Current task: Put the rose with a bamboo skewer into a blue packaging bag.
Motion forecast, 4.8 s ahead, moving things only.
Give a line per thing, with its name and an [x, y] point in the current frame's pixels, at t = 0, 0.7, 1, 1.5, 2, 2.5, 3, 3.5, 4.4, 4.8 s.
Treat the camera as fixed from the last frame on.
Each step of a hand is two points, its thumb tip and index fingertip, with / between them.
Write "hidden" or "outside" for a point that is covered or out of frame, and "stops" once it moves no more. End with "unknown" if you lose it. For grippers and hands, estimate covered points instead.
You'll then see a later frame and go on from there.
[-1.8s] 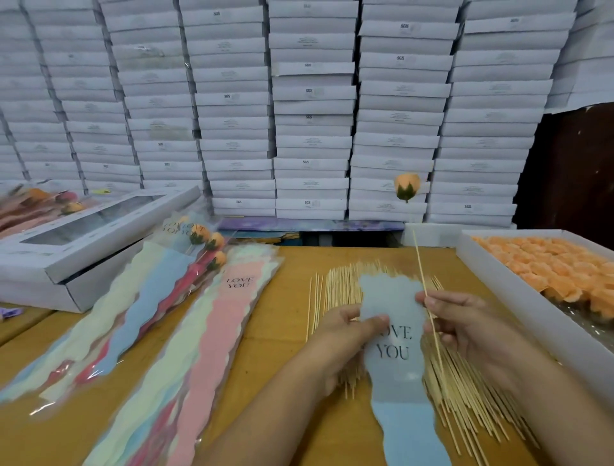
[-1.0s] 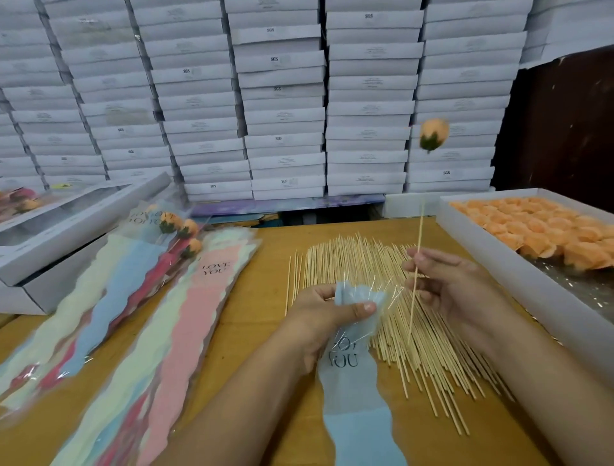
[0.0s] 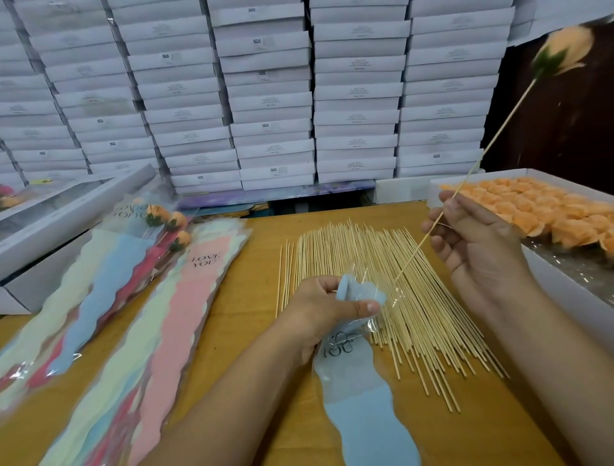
orange rose on a bamboo skewer: [485, 154] [411, 180] [405, 191] [404, 187] [426, 176] [437, 149] [427, 159] [419, 160] [415, 166] [420, 165]
blue LOVE YOU packaging bag: [358, 386] [345, 383] [375, 391] [377, 392] [364, 398] [367, 399] [367, 401] [370, 401] [365, 402] [371, 399]
left hand: [381, 312]/[365, 299] [359, 276]/[368, 291] [381, 301]/[376, 291] [365, 285]/[376, 291] [377, 313]/[366, 288] [381, 315]/[373, 292] [364, 297]/[371, 290] [372, 305]/[366, 282] [374, 305]/[369, 284] [367, 295]/[371, 283]
right hand: [444, 203]/[438, 193] [387, 244]/[378, 242] [383, 249]/[379, 244] [384, 254]/[380, 242] [395, 241]/[392, 228] [400, 212]/[399, 198] [394, 220]/[392, 207] [388, 224]/[385, 212] [387, 231]/[385, 219] [388, 231]/[388, 218]

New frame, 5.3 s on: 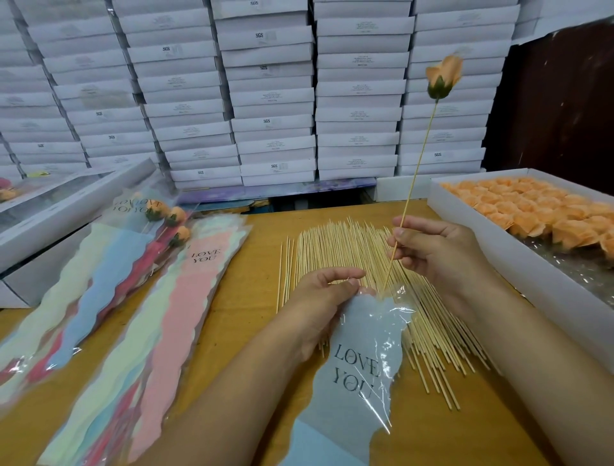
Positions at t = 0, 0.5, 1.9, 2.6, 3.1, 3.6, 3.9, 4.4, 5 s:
orange rose on a bamboo skewer: [416, 173] [409, 177] [401, 197] [404, 217] [398, 259] [394, 299] [387, 306] [388, 330] [379, 337]
blue LOVE YOU packaging bag: [349, 392] [340, 389] [371, 380] [371, 379] [372, 382] [377, 383] [377, 380] [379, 382] [371, 378]
left hand: [358, 283]/[365, 275] [351, 269]/[359, 265] [383, 316]/[375, 302] [387, 317]/[386, 306] [390, 321]/[386, 305] [392, 324]/[393, 312] [389, 316]/[388, 307] [394, 318]/[394, 307] [386, 297]/[387, 295]
right hand: [392, 233]/[389, 222] [387, 235]/[383, 224] [378, 256]/[377, 247] [387, 239]/[379, 244] [392, 239]/[380, 245] [400, 235]/[388, 243] [385, 245]/[373, 253] [389, 241]/[377, 251] [375, 259]/[369, 274]

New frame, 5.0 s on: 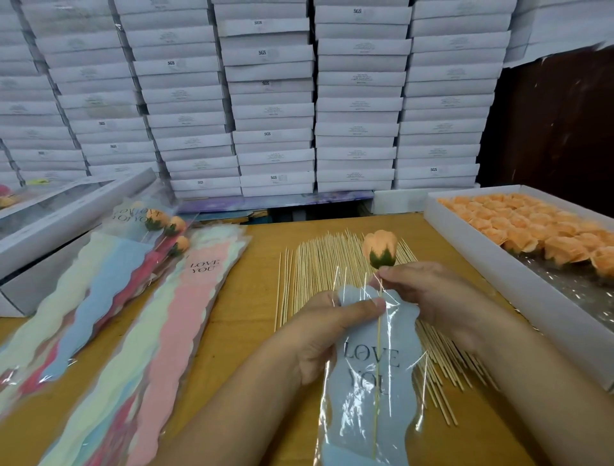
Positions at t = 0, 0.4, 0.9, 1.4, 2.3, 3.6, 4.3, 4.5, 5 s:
orange rose on a bamboo skewer: [378, 351] [377, 361] [371, 364] [361, 369] [331, 381] [376, 302] [391, 288] [401, 285] [312, 242]
blue LOVE YOU packaging bag: [370, 392] [366, 394] [367, 390] [360, 385] [337, 381] [378, 331] [388, 315] [397, 308] [307, 257]
left hand: [385, 311]/[386, 309] [386, 319]/[385, 318] [382, 298]/[380, 311] [378, 291]/[377, 305] [348, 272]/[362, 278] [381, 298]/[381, 306] [388, 315]/[389, 313] [388, 330]/[389, 325] [300, 267]/[308, 268]
right hand: [374, 273]/[368, 287] [393, 246]/[392, 236] [374, 267]/[372, 264] [380, 259]/[361, 284] [369, 275]/[351, 270] [370, 282]/[368, 279] [388, 268]/[381, 263] [403, 258]/[395, 252] [414, 250]/[399, 254]

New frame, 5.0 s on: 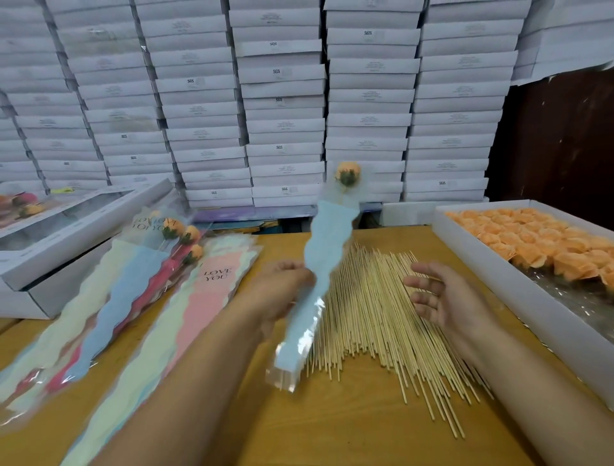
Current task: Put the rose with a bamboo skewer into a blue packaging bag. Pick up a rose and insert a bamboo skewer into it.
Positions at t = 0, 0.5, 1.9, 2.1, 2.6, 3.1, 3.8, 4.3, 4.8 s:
orange rose on a bamboo skewer: [323, 255] [142, 293] [131, 309] stops
blue LOVE YOU packaging bag: [319, 269] [131, 303] [117, 321] stops
orange rose head: hidden hidden hidden [543, 255] [526, 256] [458, 276] [329, 314] [300, 289] [301, 290]
left hand: [311, 278]/[318, 279] [134, 326]/[128, 306] [300, 321]/[297, 314] [296, 318]/[298, 311] [298, 319]/[302, 321] [298, 319]/[301, 315] [350, 325]/[345, 310] [311, 288]/[307, 283] [310, 289]/[308, 293]
right hand: [422, 263]/[407, 267] [413, 265]/[403, 268] [544, 269]/[543, 267] [544, 273]/[541, 241] [519, 266]/[524, 257] [527, 242]/[543, 249] [343, 313]/[332, 310] [393, 317]/[414, 330] [394, 322]/[417, 325]

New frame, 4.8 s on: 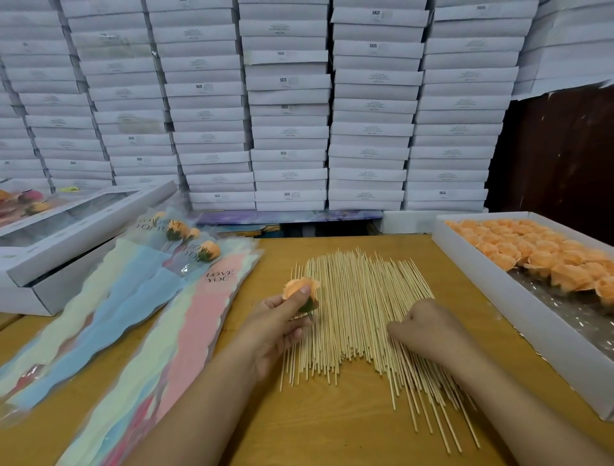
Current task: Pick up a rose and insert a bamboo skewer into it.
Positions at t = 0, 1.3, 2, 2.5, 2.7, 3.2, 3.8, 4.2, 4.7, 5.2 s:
orange rose head: [302, 294] [256, 280] [257, 280] [258, 282] [257, 282] [258, 283] [259, 284] [260, 285] [271, 284] [336, 213]
bamboo skewer: hidden [367, 305] [365, 308] [365, 308] [363, 308] [363, 310] [362, 312] [362, 311] [387, 373] [404, 331]
pink LOVE YOU packaging bag: [195, 340] [195, 340] [195, 340] [195, 340] [195, 340] [195, 340] [195, 340] [195, 340] [195, 340] [219, 278]
left hand: [311, 293]/[309, 297] [267, 271]/[273, 278] [266, 272]/[274, 279] [267, 273]/[278, 280] [267, 274]/[276, 279] [267, 277]/[274, 279] [269, 278]/[276, 282] [270, 279]/[276, 285] [278, 276]/[289, 286] [243, 300]/[223, 294]
right hand: [393, 329]/[416, 332] [408, 315]/[405, 324] [407, 318]/[402, 324] [402, 318]/[399, 324] [395, 321]/[398, 324] [398, 313]/[403, 331] [392, 319]/[397, 330] [396, 314]/[405, 339] [390, 383]/[381, 383] [397, 336]/[391, 331]

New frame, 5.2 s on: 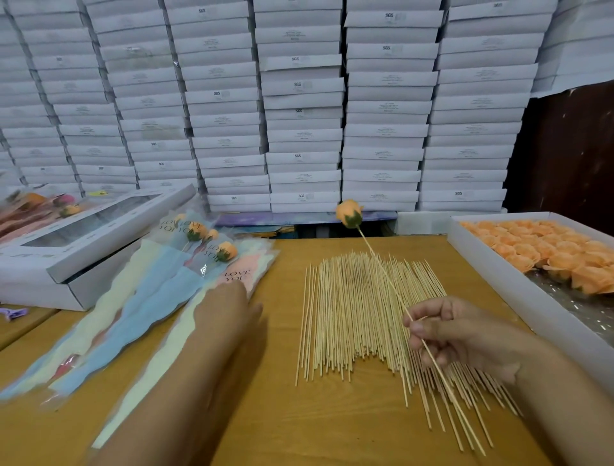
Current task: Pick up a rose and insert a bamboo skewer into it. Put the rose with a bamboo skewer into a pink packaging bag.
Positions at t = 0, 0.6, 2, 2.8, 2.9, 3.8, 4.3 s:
orange rose head: [349, 214] [363, 206] [361, 232] [347, 181] [357, 185] [341, 196] [449, 94]
bamboo skewer: [416, 330] [421, 329] [411, 342] [399, 321] [403, 319] [395, 330] [431, 216]
pink LOVE YOU packaging bag: [237, 277] [225, 304] [383, 346] [357, 387] [357, 392] [342, 396] [344, 405]
left hand: [259, 298]/[241, 293] [217, 305]/[215, 312] [413, 388]/[386, 373] [343, 301]/[346, 308] [349, 308]/[357, 317] [360, 318]/[352, 311] [377, 327]/[361, 319]
right hand: [409, 335]/[403, 330] [411, 326]/[401, 318] [393, 329]/[386, 324] [391, 333]/[378, 321] [393, 324]/[382, 314] [387, 330]/[374, 325] [420, 222]/[417, 218]

